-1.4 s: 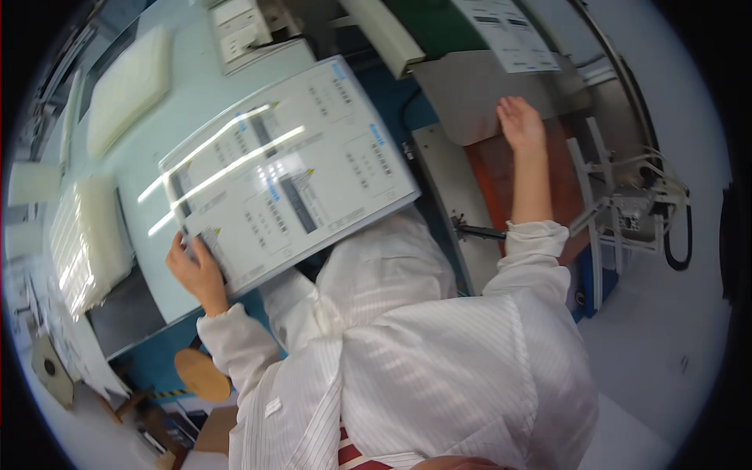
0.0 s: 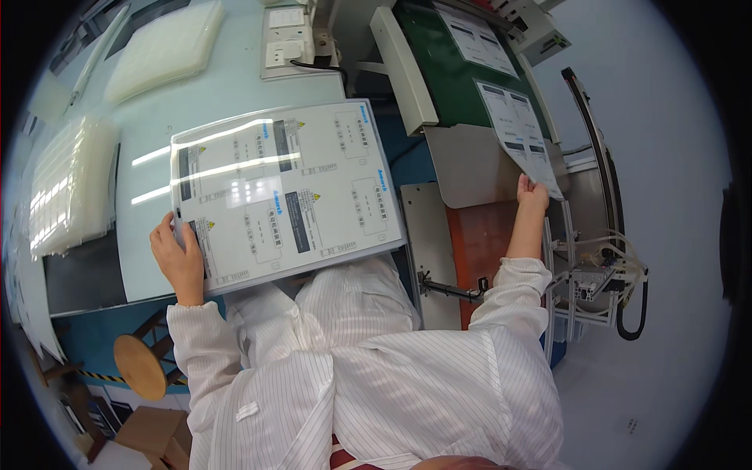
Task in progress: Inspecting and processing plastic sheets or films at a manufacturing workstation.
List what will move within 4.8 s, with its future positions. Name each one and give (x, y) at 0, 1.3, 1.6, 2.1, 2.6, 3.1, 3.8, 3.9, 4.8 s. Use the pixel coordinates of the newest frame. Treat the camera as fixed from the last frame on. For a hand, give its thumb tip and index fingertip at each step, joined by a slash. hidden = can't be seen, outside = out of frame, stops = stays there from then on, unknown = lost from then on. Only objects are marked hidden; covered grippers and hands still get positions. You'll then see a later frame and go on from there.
printed plastic sheet: (516, 132) (278, 193) (282, 192) (285, 192) (285, 192) (285, 192) (285, 192) (285, 192) hidden
printed plastic sheet: (476, 39) (476, 39) (476, 39) (476, 39) (476, 39) (476, 39) (504, 95) (501, 99) (265, 208)
left hand: (184, 225)/(172, 213) (186, 226)/(176, 213) (186, 230)/(175, 214) (182, 230)/(172, 215) (176, 232)/(167, 218) (176, 232)/(167, 217) (178, 232)/(169, 217) (180, 233)/(171, 218) (180, 240)/(189, 248)
right hand: (538, 181)/(535, 177) (404, 226)/(403, 230) (402, 230)/(407, 226) (458, 194)/(461, 188) (514, 171)/(504, 171) (523, 168)/(512, 171) (530, 144)/(529, 144) (542, 128)/(543, 128) (414, 212)/(416, 217)

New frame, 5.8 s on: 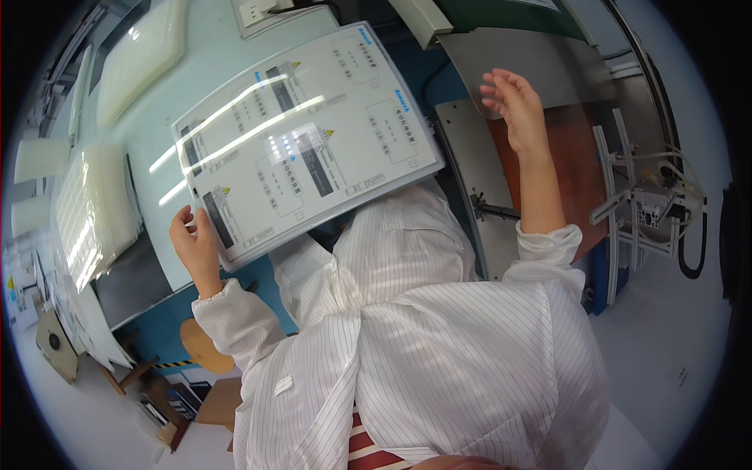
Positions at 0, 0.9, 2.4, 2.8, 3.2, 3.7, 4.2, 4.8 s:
printed plastic sheet: outside (529, 4) (269, 169) (292, 141) (297, 138) stops
left hand: (202, 209)/(193, 208) (202, 202)/(188, 197) (173, 229)/(195, 210) (208, 211)/(199, 200) (207, 214)/(194, 204) (202, 206)/(190, 199) stops
right hand: (498, 80)/(494, 76) (559, 54)/(545, 61) (450, 133)/(445, 130) (436, 147)/(441, 147) (440, 144)/(450, 133) (521, 56)/(519, 55) (539, 41)/(530, 39) (545, 44)/(536, 45)

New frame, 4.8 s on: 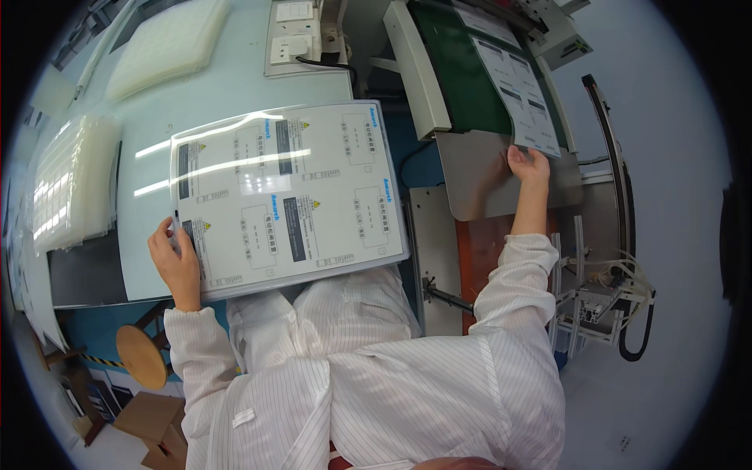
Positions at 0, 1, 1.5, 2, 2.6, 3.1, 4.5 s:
printed plastic sheet: (518, 94) (345, 61) (265, 210) (285, 196) stops
printed plastic sheet: (488, 23) (488, 23) (488, 23) (488, 23) (488, 23) (488, 23) (522, 94)
left hand: (179, 230)/(170, 217) (152, 241)/(177, 228) (179, 232)/(178, 226) (185, 236)/(175, 225) (185, 227)/(170, 217) (180, 230)/(168, 219) (189, 225)/(174, 217)
right hand: (530, 150)/(521, 148) (545, 166)/(528, 122) (407, 227)/(413, 230) (405, 229)/(414, 226) (508, 168)/(506, 163) (521, 149)/(512, 144) (558, 126)/(548, 125)

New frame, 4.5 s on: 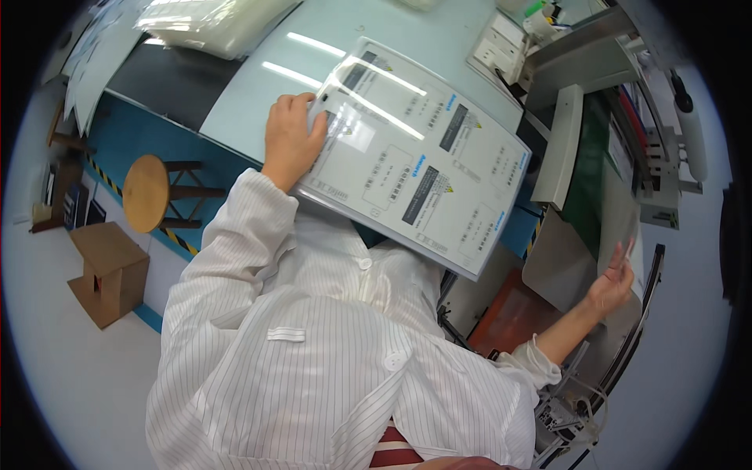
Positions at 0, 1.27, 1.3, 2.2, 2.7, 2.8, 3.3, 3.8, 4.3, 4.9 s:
printed plastic sheet: (619, 223) (412, 158) (412, 157) (415, 161) (415, 161) (415, 161) (415, 161) (415, 161) (415, 161) hidden
printed plastic sheet: (619, 150) (619, 150) (619, 150) (619, 150) (619, 150) (619, 150) (619, 223) (615, 214) (613, 159) (410, 162)
left hand: (321, 116)/(312, 98) (300, 124)/(296, 123) (300, 122)/(296, 122) (316, 108)/(304, 91) (312, 110)/(302, 94) (312, 110)/(303, 93) (312, 112)/(304, 95) (316, 115)/(308, 98) (314, 106)/(314, 97) (311, 124)/(311, 122)
right hand: (628, 263)/(623, 257) (481, 255)/(484, 257) (481, 255)/(484, 258) (573, 259)/(571, 252) (588, 256)/(582, 247) (590, 255)/(584, 247) (587, 266)/(584, 259) (610, 252)/(610, 251) (640, 309)/(649, 271) (486, 266)/(483, 270)

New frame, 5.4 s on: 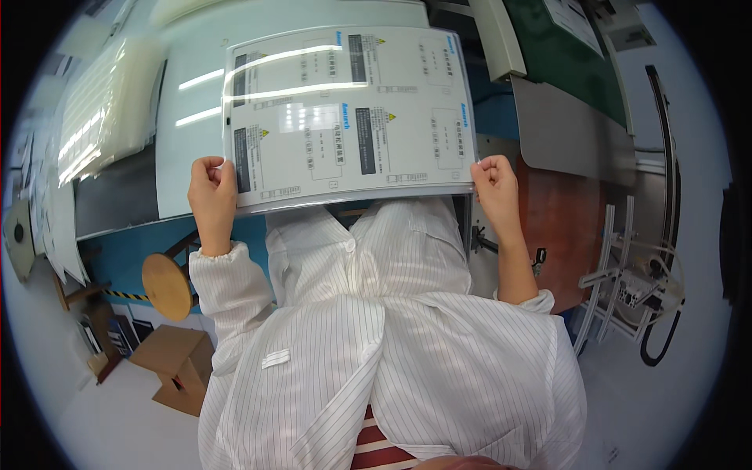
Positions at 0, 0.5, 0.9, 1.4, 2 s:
printed plastic sheet: (573, 21) (573, 21) (573, 21) (573, 21) (593, 54)
left hand: (228, 162)/(223, 162) (226, 148)/(215, 143) (230, 134)/(215, 125) stops
right hand: (475, 164)/(480, 168) (503, 147)/(507, 147) (573, 107)/(565, 101) (591, 104)/(580, 99) (593, 113)/(582, 109)

